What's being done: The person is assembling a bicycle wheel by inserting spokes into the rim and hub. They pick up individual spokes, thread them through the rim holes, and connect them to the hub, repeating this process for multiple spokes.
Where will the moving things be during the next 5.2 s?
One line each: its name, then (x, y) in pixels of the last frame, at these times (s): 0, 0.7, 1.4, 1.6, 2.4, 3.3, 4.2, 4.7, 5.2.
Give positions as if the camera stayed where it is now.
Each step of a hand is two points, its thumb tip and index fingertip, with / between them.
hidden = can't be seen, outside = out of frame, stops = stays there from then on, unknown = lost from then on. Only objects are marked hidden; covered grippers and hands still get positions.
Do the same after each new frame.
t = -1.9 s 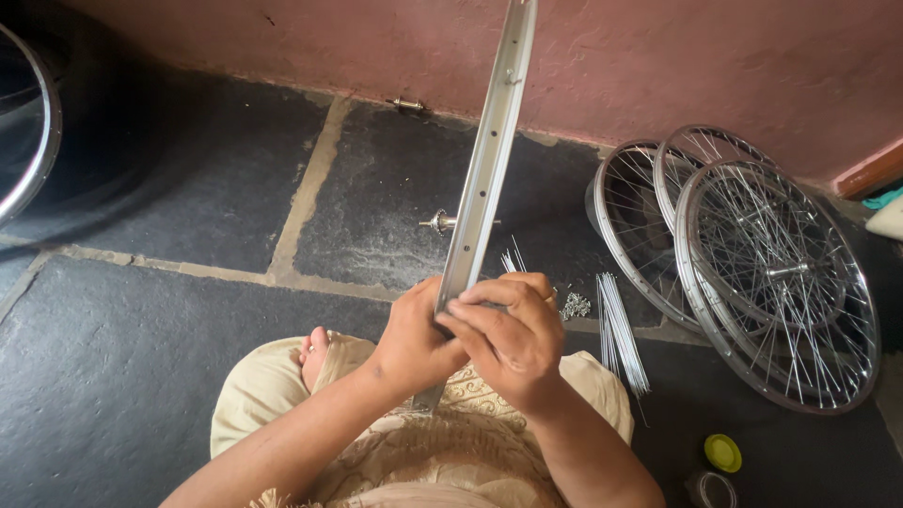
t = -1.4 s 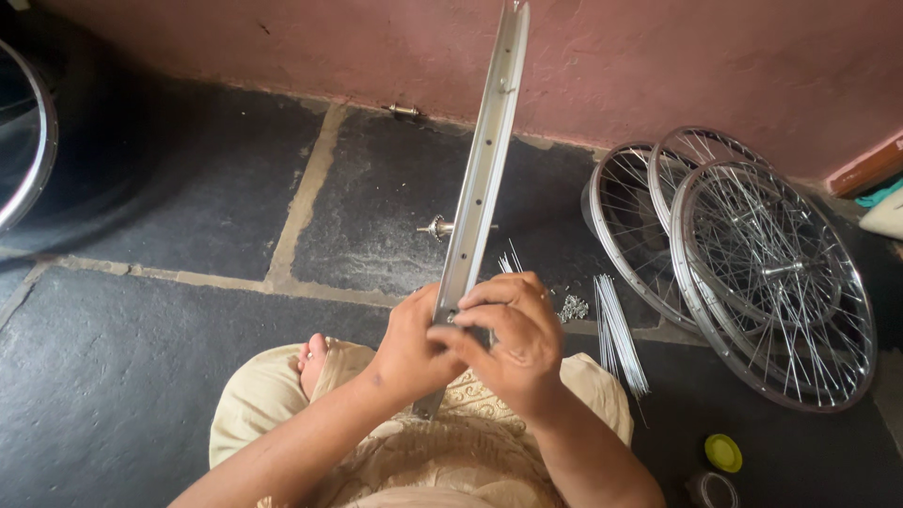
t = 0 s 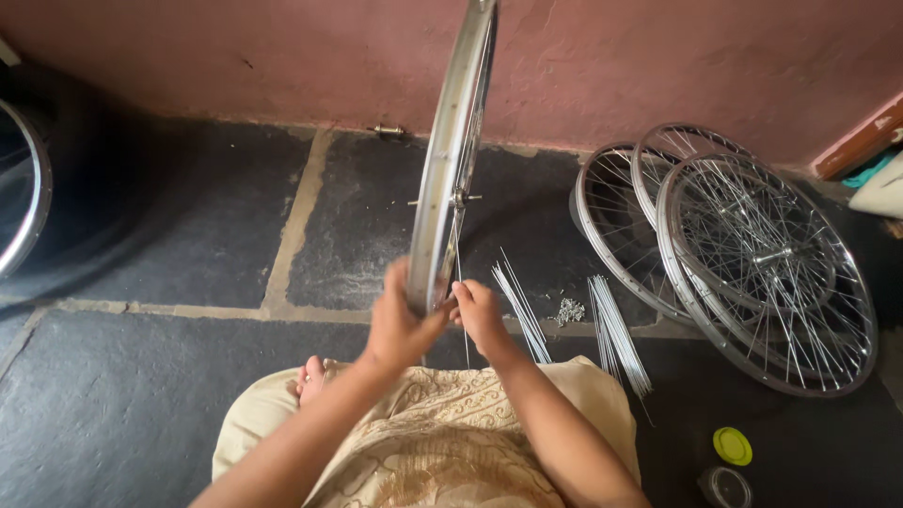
partly laced silver bicycle wheel: (446, 183) (460, 228) (454, 225) (452, 225) (458, 228) (465, 228) (478, 226) (469, 226) (461, 227)
left hand: (446, 296)/(416, 250) (478, 308)/(446, 294) (463, 321)/(438, 302) (457, 324)/(436, 305) (458, 334)/(435, 319) (461, 337)/(438, 294) (476, 345)/(443, 319) (467, 342)/(434, 311) (461, 341)/(461, 307)
right hand: (453, 282)/(448, 296) (480, 261)/(469, 271) (463, 250)/(451, 259) (461, 261)/(445, 270) (441, 285)/(460, 258) (462, 295)/(456, 272) (444, 308)/(450, 273) (438, 313)/(442, 281) (466, 298)/(482, 259)

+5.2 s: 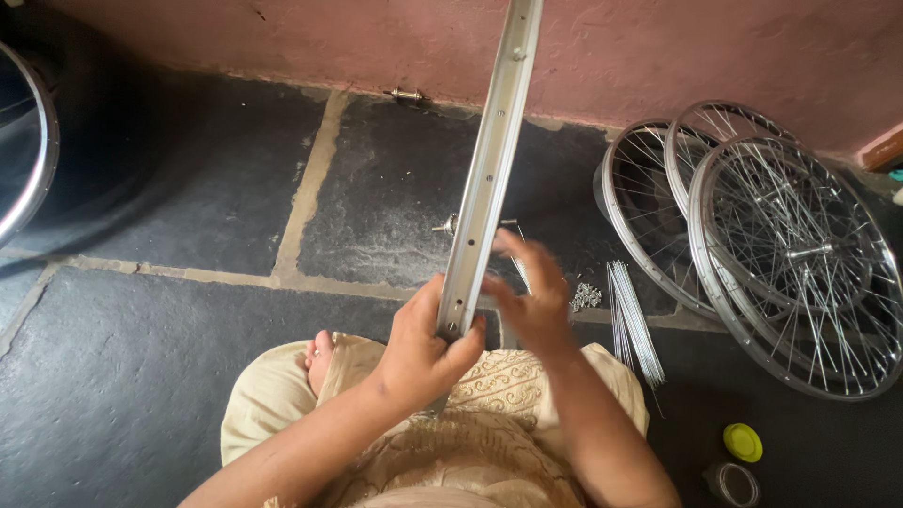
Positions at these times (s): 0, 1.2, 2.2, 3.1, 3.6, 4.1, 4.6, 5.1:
partly laced silver bicycle wheel: (481, 205) (438, 192) (483, 197) stops
small metal spoke nipple: hidden hidden (467, 280) (469, 286) (465, 292) (464, 295) stops
left hand: (474, 324)/(477, 289) (446, 290)/(446, 254) (494, 293)/(481, 252) (495, 300)/(479, 271) (491, 309)/(481, 273) stops
right hand: (480, 278)/(500, 239) (554, 292)/(558, 290) (467, 278)/(475, 266) (459, 289)/(489, 273) (454, 309)/(470, 278) (458, 311)/(460, 291) (444, 302)/(458, 289) (444, 308)/(466, 290)

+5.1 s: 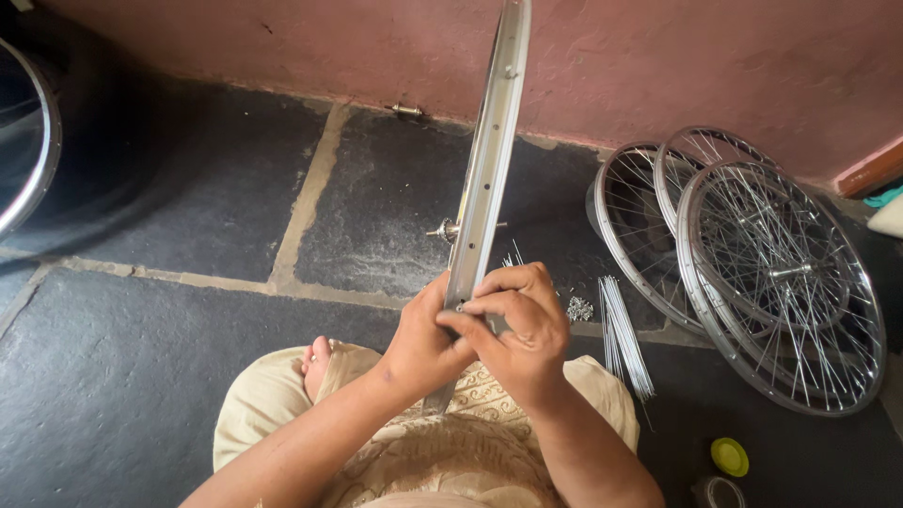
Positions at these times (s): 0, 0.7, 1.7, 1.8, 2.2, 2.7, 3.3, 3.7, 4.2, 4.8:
partly laced silver bicycle wheel: (478, 212) (456, 218) (468, 177) (473, 180) (484, 224) (462, 220) (479, 224) (476, 223) (447, 227) (410, 199)
left hand: (484, 324)/(478, 286) (441, 340)/(447, 318) (456, 272)/(450, 246) (461, 278)/(456, 251) (500, 262)/(490, 231) (466, 309)/(454, 267) (474, 321)/(439, 312) (470, 324)/(444, 289) (432, 356)/(447, 314) (389, 264)/(394, 238)
right hand: (443, 316)/(465, 299) (466, 255)/(478, 255) (466, 278)/(456, 278) (482, 279)/(467, 277) (505, 271)/(503, 261) (477, 269)/(469, 249) (462, 292)/(459, 277) (460, 297)/(457, 282) (475, 289)/(481, 272) (549, 334)/(565, 332)

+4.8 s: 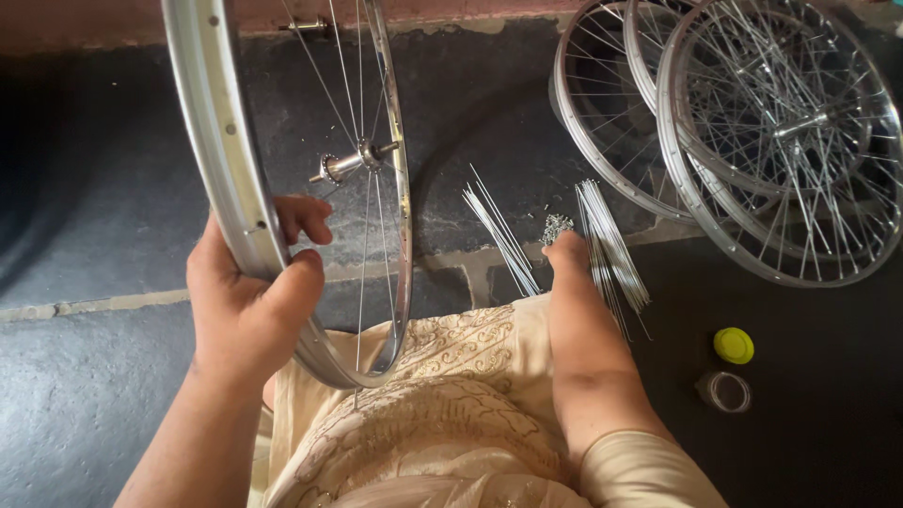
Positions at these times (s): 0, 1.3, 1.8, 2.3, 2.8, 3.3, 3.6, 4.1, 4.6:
partly laced silver bicycle wheel: (303, 169) (383, 162) (390, 163) (387, 166) (391, 166) (394, 162) (398, 163) (387, 165) (401, 161)
left hand: (304, 256)/(298, 225) (431, 256)/(418, 220) (440, 266)/(424, 230) (437, 266)/(420, 241) (437, 267)/(423, 241) (441, 270)/(423, 240) (439, 271)/(424, 245) (435, 274)/(420, 234) (440, 275)/(424, 243)
right hand: (540, 246)/(557, 240) (397, 263)/(392, 262) (400, 282)/(384, 276) (383, 278)/(382, 273) (378, 280)/(377, 271) (390, 280)/(393, 273) (392, 284)/(401, 280) (402, 293)/(387, 267) (394, 290)/(391, 271)

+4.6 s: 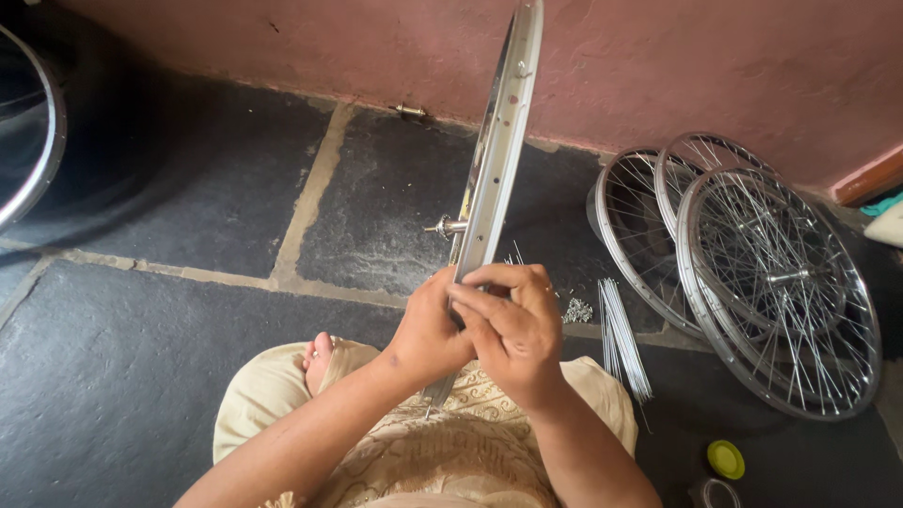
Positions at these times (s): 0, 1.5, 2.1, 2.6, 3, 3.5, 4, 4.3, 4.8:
partly laced silver bicycle wheel: (485, 212) (478, 214) (455, 217) (424, 228) (424, 235) (419, 231) (406, 219) (392, 187) (353, 197)
small metal spoke nipple: hidden (456, 301) (430, 298) hidden hidden hidden hidden hidden hidden
left hand: (484, 313)/(478, 283) (473, 315)/(474, 283) (460, 318)/(454, 293) (412, 338)/(409, 316) (410, 375)/(395, 298) (423, 263)/(423, 222) (434, 235)/(444, 224) (424, 196)/(428, 191) (414, 224)/(409, 224)
right hand: (455, 308)/(463, 288) (448, 317)/(457, 292) (421, 309)/(439, 299) (370, 347)/(392, 336) (380, 320)/(386, 276) (378, 384)/(376, 314) (334, 392)/(331, 369) (352, 376)/(349, 366) (386, 368)/(378, 365)

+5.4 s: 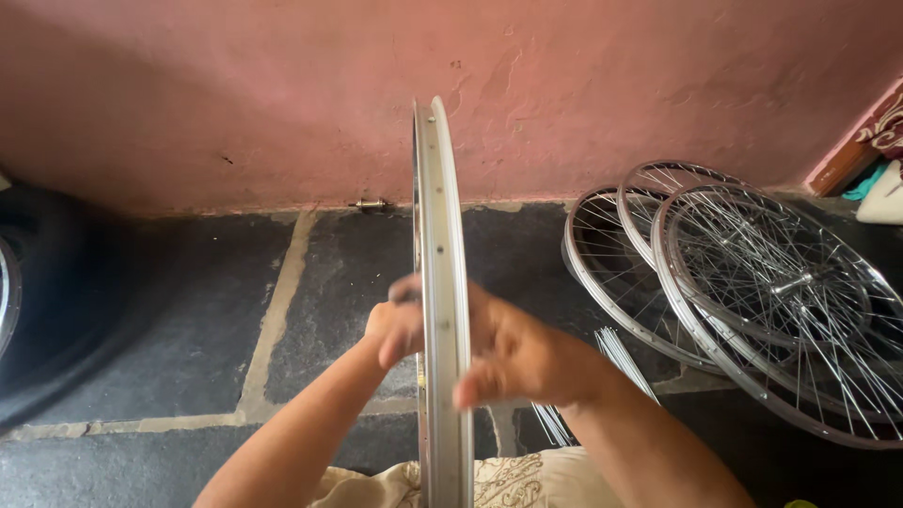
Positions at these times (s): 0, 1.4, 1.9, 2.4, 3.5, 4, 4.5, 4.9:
partly laced silver bicycle wheel: (443, 303) (367, 298) (381, 304) (413, 290) (332, 307) (334, 310) (331, 318) (334, 322)
thin steel spoke: hidden hidden hidden hidden hidden hidden (524, 341) (473, 376)
left hand: (436, 319)/(435, 323) (404, 293)/(399, 298) (419, 312)/(416, 310) (425, 288)/(425, 289) (389, 294)/(390, 294) (392, 303)/(392, 299) (388, 301)/(388, 299) (396, 302)/(395, 303)
right hand: (453, 401)/(388, 287) (394, 432)/(394, 430) (400, 458)/(395, 326) outside/(342, 456) (522, 406)/(540, 385) (539, 389)/(543, 382) (533, 375)/(535, 379) (436, 376)/(449, 366)

